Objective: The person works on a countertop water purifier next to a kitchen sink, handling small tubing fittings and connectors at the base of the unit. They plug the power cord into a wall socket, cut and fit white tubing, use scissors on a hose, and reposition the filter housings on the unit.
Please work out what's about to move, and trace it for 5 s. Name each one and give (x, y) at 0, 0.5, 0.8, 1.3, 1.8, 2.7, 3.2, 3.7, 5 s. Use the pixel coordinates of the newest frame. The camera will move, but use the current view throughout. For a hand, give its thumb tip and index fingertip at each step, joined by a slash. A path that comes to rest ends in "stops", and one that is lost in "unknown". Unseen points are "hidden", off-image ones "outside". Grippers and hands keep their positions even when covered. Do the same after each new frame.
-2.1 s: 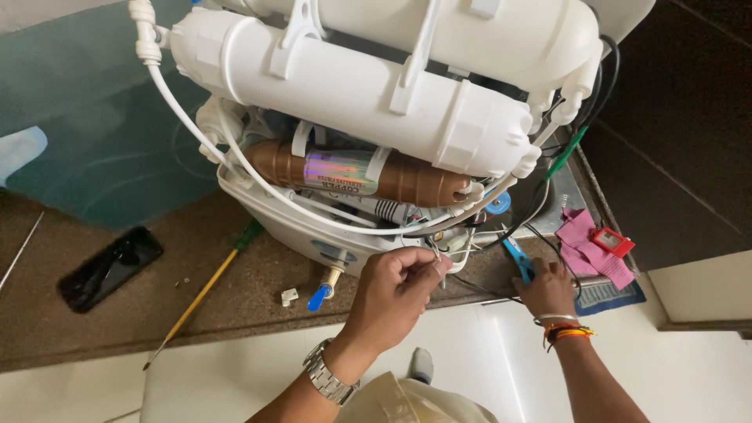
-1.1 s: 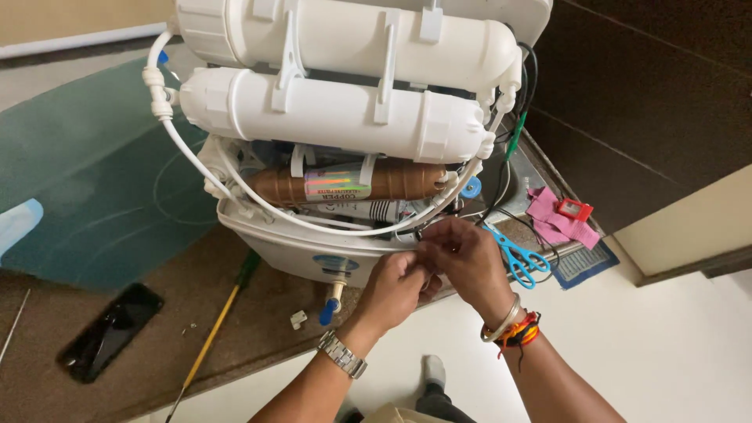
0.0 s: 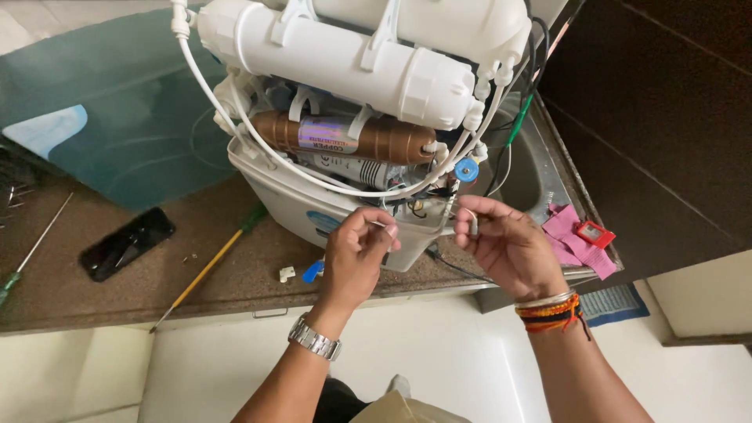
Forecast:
thin white wires: (405, 228) (418, 227) (412, 225) (427, 224) (388, 223) (357, 192) (401, 217) (439, 255) (419, 235)
black cord with green tape: (519, 120) (519, 120) (519, 120) (519, 120) (519, 120) (519, 120) (514, 128) (542, 140) (525, 128)
left hand: (389, 227)/(389, 223) (411, 243)/(413, 230) (400, 206)/(405, 186) (410, 183)/(408, 184) (384, 253)/(387, 245) (306, 187)/(322, 192) (364, 186)/(348, 185) (444, 270)/(450, 279) (381, 256)/(391, 254)
right hand: (480, 219)/(464, 203) (482, 223)/(477, 218) (460, 258)/(452, 240) (442, 251)/(440, 242) (396, 223)/(391, 225) (404, 218)/(410, 202) (454, 262)/(464, 259) (524, 298)/(537, 289) (430, 250)/(426, 245)

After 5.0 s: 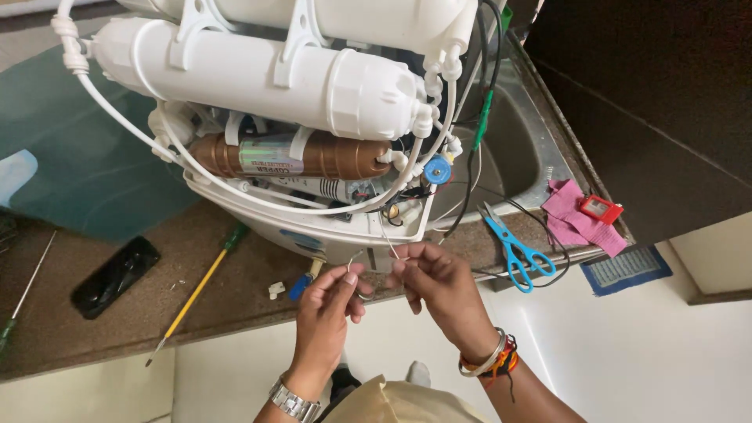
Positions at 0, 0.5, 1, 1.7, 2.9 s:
thin white wires: (389, 248) (418, 251) (417, 252) (419, 227) (446, 213)
left hand: (349, 276)/(363, 270) (374, 293)/(385, 289) (382, 295)/(386, 282) (355, 226)/(341, 196) (353, 245)/(362, 193)
right hand: (400, 265)/(397, 258) (448, 254)/(429, 240) (426, 261)/(420, 253) (426, 229)/(430, 235) (450, 210)/(460, 225)

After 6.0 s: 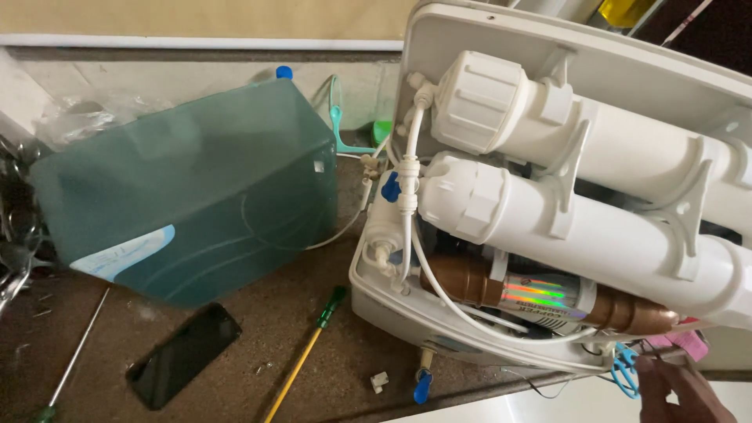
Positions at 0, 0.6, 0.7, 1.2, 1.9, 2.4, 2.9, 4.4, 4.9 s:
thin white wires: (611, 369) (611, 378) (610, 383) (616, 370) (606, 360) (614, 362) (603, 393) hidden hidden
left hand: outside/(399, 417) outside/(380, 397) (373, 412)/(373, 381) (404, 301)/(410, 282) (440, 249)/(428, 184) (424, 248)/(422, 235) (449, 272)/(464, 256) (452, 250)/(467, 234) (460, 250)/(480, 228)
right hand: (643, 361)/(643, 357) (645, 370)/(646, 365) (640, 372)/(642, 370) (643, 378)/(645, 379) (621, 365)/(625, 368) (629, 368)/(632, 371) (615, 399)/(640, 384) (484, 321)/(513, 270) (486, 325)/(511, 277)

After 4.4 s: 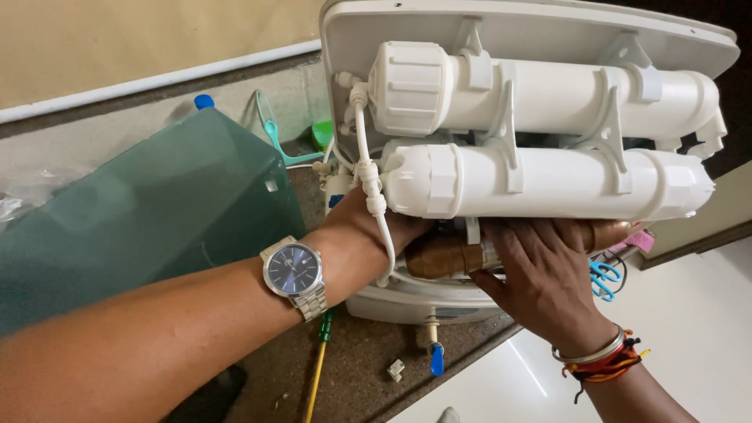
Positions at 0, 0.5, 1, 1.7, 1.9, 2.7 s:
left hand: (431, 216)/(440, 198) (439, 214)/(451, 189) (451, 213)/(460, 199) (426, 222)/(438, 205) (412, 222)/(427, 200) (429, 208)/(441, 198)

